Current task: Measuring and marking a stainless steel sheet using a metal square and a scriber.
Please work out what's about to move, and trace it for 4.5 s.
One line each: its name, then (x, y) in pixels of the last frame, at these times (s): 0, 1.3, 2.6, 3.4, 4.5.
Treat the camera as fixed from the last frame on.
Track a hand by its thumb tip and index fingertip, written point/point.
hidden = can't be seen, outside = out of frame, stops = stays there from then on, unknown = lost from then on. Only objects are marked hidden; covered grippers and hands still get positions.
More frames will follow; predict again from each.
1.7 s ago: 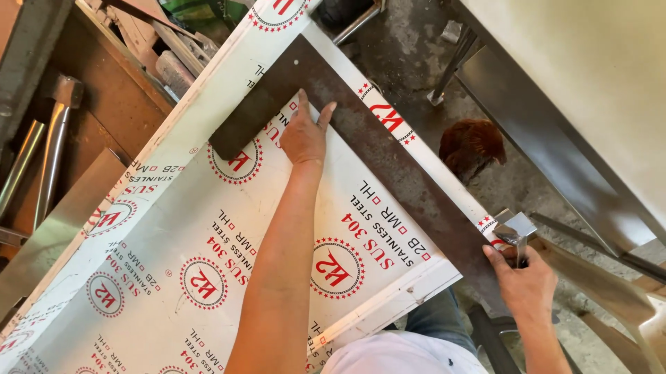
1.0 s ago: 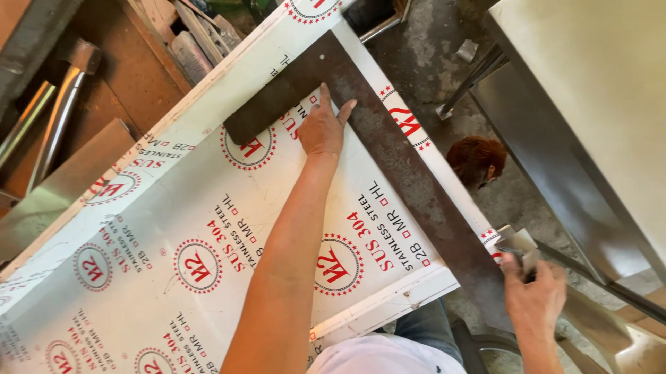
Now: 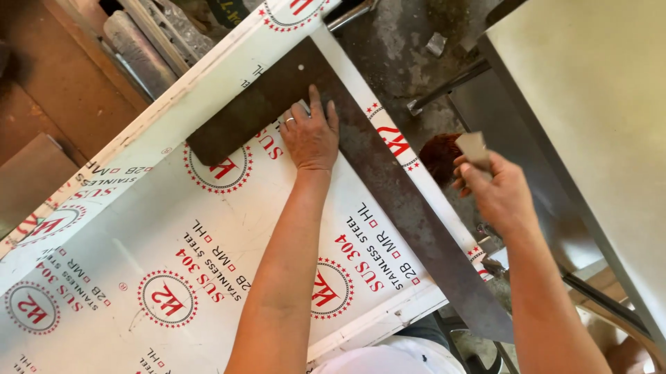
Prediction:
small flat metal scriber: (473, 153) (331, 40) (322, 34) (405, 158) (409, 164)
left hand: (330, 103)/(310, 86) (330, 103)/(311, 86) (329, 101)/(309, 85) (335, 101)/(313, 81) (417, 227)/(379, 172)
right hand: (465, 168)/(460, 164) (338, 53)/(350, 52) (342, 56)/(345, 47) (412, 172)/(425, 175) (420, 182)/(428, 180)

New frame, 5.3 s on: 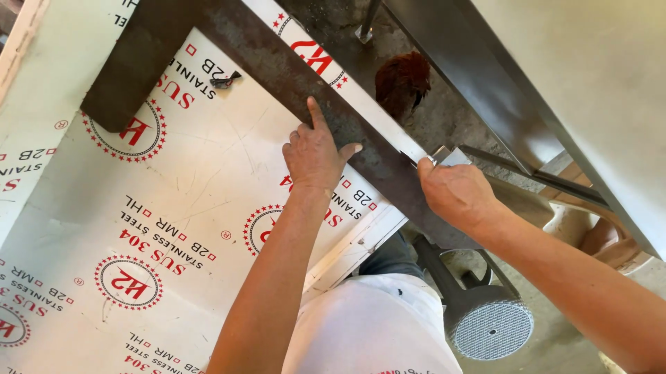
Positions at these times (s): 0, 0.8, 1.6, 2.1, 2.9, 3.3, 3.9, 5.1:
dark metal L-shaped square: (299, 88) (296, 78) (295, 77) (293, 79) (297, 82) (285, 81) (271, 85) (271, 85)
small flat metal scriber: (412, 161) hidden (441, 190) (451, 205) (455, 209) (481, 179) (364, 128) (242, 231)
left hand: (360, 151)/(305, 99) (380, 164)/(306, 101) (379, 163)/(305, 102) (376, 165)/(304, 101) (378, 166)/(306, 102) (376, 168)/(299, 102) (305, 187)/(273, 170) (197, 339)/(226, 331)
right hand: (434, 178)/(433, 171) (428, 181)/(433, 181) (457, 208)/(456, 203) (463, 219)/(469, 218) (476, 227)/(476, 224) (479, 202)/(483, 202) (372, 153)/(376, 147) (248, 242)/(251, 229)

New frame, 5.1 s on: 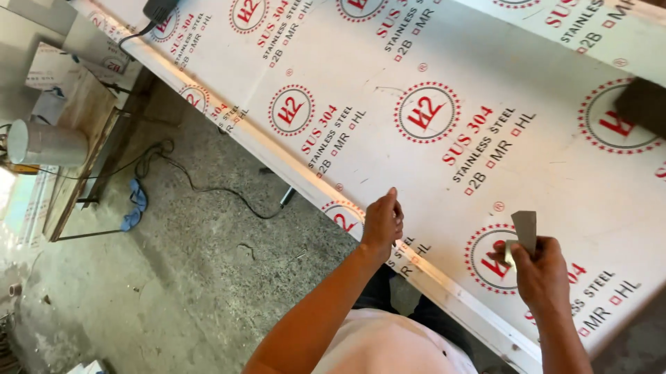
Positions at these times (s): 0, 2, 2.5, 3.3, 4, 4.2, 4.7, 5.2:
dark metal L-shaped square: (645, 106) outside outside outside outside outside outside outside
small flat metal scriber: (523, 235) hidden outside outside outside outside outside outside
left hand: (394, 192)/(401, 217) outside outside outside outside outside outside outside

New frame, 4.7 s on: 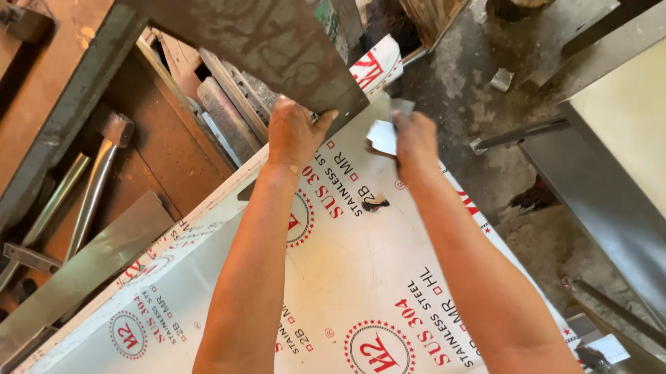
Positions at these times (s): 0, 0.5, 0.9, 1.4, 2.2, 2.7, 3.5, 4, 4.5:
dark metal L-shaped square: (273, 44) (298, 58) (316, 68) (324, 68) (337, 69) (336, 69) (342, 69) (318, 68) (285, 57)
small flat metal scriber: (387, 130) (390, 110) (396, 106) (377, 103) (377, 103) (377, 105) (385, 110) (390, 120) (384, 119)
left hand: (334, 114)/(319, 100) (334, 114)/(319, 94) (334, 115)/(318, 106) (335, 117)/(315, 123) (337, 113)/(317, 117) (336, 113)/(318, 114) (337, 110)/(322, 104) (333, 115)/(317, 108) (333, 116)/(316, 104)
right hand: (391, 109)/(385, 113) (388, 116)/(394, 117) (397, 120)/(399, 129) (379, 115)/(387, 115) (378, 116)/(386, 117) (380, 113)/(390, 115) (389, 119)/(400, 120) (384, 107)/(381, 109) (377, 105)/(375, 112)

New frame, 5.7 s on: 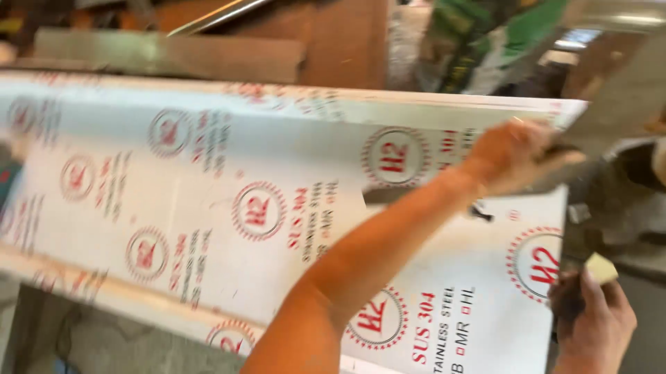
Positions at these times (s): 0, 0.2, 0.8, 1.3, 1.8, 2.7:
dark metal L-shaped square: (619, 109) (495, 170) (148, 190) (159, 209) (167, 201) (183, 196)
small flat metal scriber: (588, 278) (544, 295) (404, 265) (384, 280) (374, 286) (356, 285)
left hand: (578, 160)/(555, 142) (483, 202)/(467, 201) (213, 239)/(226, 242) (207, 231)/(216, 246) (215, 219)/(221, 235) (226, 215)/(227, 233)
right hand: (589, 273)/(580, 274) (546, 280)/(534, 286) (402, 254)/(402, 253) (378, 267)/(382, 269) (368, 273)/(373, 273) (351, 276)/(361, 271)

